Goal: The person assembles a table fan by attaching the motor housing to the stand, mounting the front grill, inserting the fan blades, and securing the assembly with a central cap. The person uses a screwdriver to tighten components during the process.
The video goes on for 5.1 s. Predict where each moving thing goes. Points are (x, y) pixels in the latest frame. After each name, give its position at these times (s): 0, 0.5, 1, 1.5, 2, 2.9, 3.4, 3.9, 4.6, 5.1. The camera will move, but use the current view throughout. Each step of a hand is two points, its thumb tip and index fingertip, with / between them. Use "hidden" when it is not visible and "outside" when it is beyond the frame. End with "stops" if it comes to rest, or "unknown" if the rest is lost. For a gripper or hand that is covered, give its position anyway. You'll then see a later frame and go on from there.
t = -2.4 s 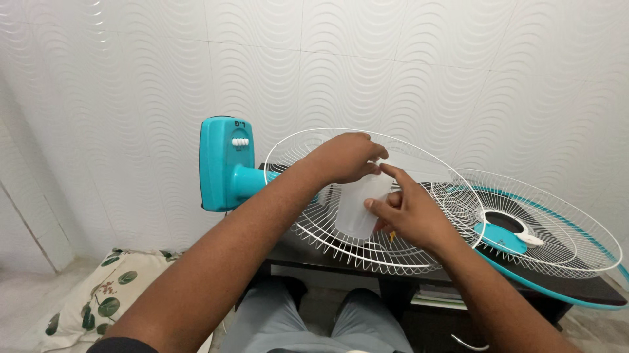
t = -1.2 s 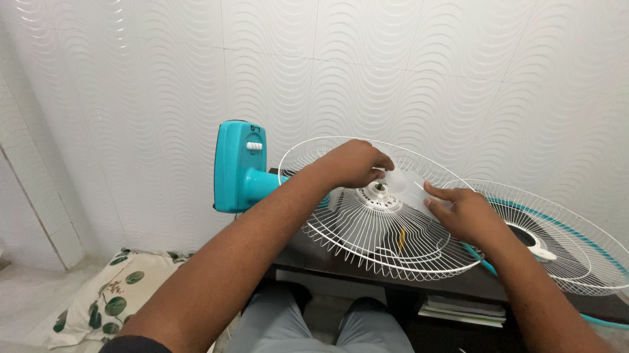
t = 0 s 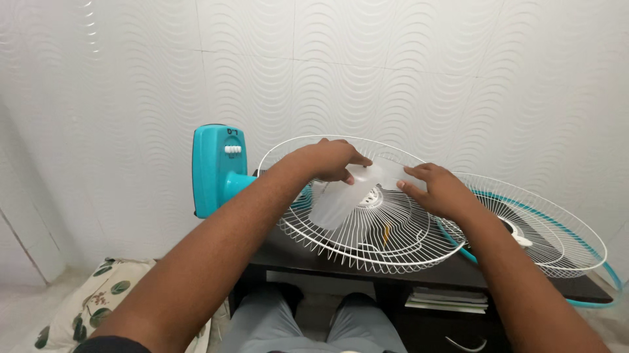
teal table fan with white rear grill: (310, 196) (306, 195) (309, 192) (307, 192) (310, 190) (308, 195) (306, 192) (309, 197) (297, 182) (320, 179)
translucent three-blade fan propeller: (371, 175) (359, 170) (361, 171) (363, 170) (361, 171) (361, 171) (361, 171) (358, 177) (340, 174) (366, 175)
left hand: (351, 185)/(372, 163) (295, 144)/(289, 143) (257, 129)/(272, 139) (262, 130)/(272, 140) (244, 130)/(264, 136) (257, 146)/(267, 153) (258, 159)/(267, 163) (253, 161)/(262, 159) (245, 173)/(252, 165) (272, 171)/(274, 161)
right hand: (402, 187)/(410, 171) (400, 202)/(412, 187) (412, 171)/(414, 174) (395, 189)/(402, 171) (478, 160)/(423, 166) (594, 178)/(537, 183) (521, 227)/(525, 230) (448, 219)/(450, 216) (419, 209)/(428, 196) (441, 222)/(443, 210)

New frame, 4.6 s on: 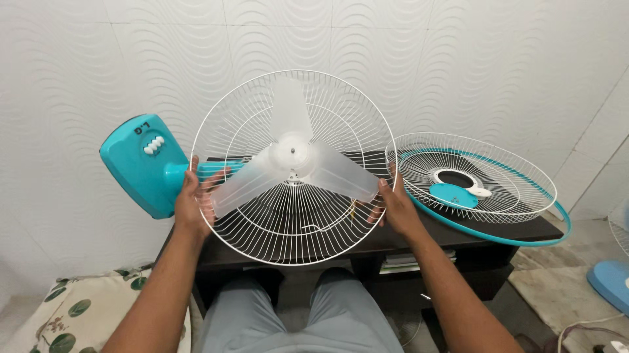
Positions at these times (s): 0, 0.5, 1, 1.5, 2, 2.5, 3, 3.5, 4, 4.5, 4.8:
teal table fan with white rear grill: (246, 171) (269, 164) (285, 164) (291, 166) (292, 166) (294, 166) (290, 163) (283, 161) stops
translucent three-blade fan propeller: (293, 155) (322, 152) (337, 155) (341, 156) (338, 158) (337, 157) (341, 159) (335, 152) stops
white blade cap: (480, 192) (480, 192) (480, 192) (480, 192) (480, 192) (483, 191) (420, 141) (342, 148) (332, 144) (337, 145) (338, 150)
left hand: (183, 170)/(193, 158) (213, 163)/(218, 149) (234, 173)/(261, 170) (242, 176)/(257, 178) (237, 181)/(249, 184) (236, 179)/(248, 185) (239, 181)/(251, 187) (229, 180)/(248, 184) stops
right hand: (383, 181)/(391, 165) (407, 190)/(408, 176) (433, 193)/(414, 189) (441, 194)/(423, 189) (475, 191)/(477, 186) (487, 202)/(476, 193) (414, 148)/(415, 140) (337, 165)/(343, 143) (338, 156)/(332, 140) (335, 154)/(342, 135) (332, 158)/(339, 141)

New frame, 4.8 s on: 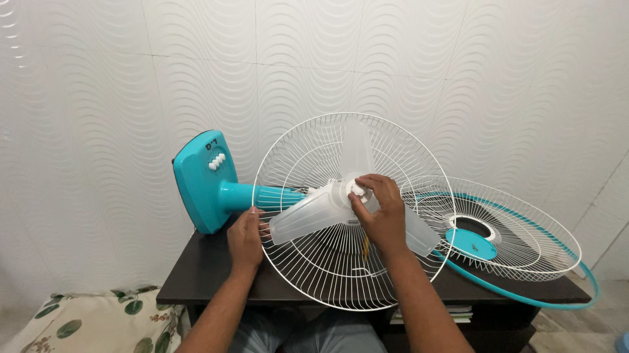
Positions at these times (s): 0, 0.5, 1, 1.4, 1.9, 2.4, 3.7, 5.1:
left hand: (252, 208)/(265, 212) (260, 210)/(264, 204) (257, 209)/(264, 203) (257, 210)/(263, 203) (256, 209)/(264, 204) (326, 205)/(319, 187) (343, 189)/(337, 179) (341, 207)/(337, 197)
right hand: (351, 196)/(359, 180) (351, 198)/(363, 182) (354, 200)/(373, 181) (350, 203)/(366, 193) (353, 198)/(365, 185) (349, 202)/(361, 186) (352, 195)/(365, 182) (352, 202)/(373, 187)

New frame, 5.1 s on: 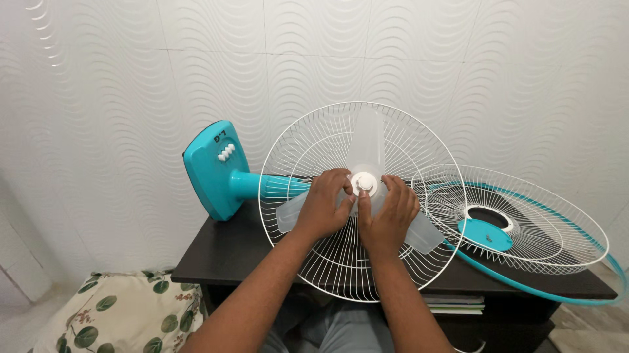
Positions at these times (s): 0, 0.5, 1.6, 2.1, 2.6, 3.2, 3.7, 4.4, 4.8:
left hand: (353, 199)/(349, 189) (354, 199)/(354, 182) (363, 196)/(354, 181) (360, 201)/(356, 168) (364, 203)/(368, 176) (367, 208)/(359, 182) (369, 204)/(356, 178) (367, 195)/(366, 177) (370, 199)/(365, 180)
right hand: (364, 193)/(386, 178) (369, 193)/(390, 180) (360, 192)/(392, 177) (360, 192)/(393, 178) (365, 192)/(391, 179) (375, 192)/(392, 179) (373, 191)/(391, 180) (375, 198)/(390, 181) (381, 200)/(397, 188)

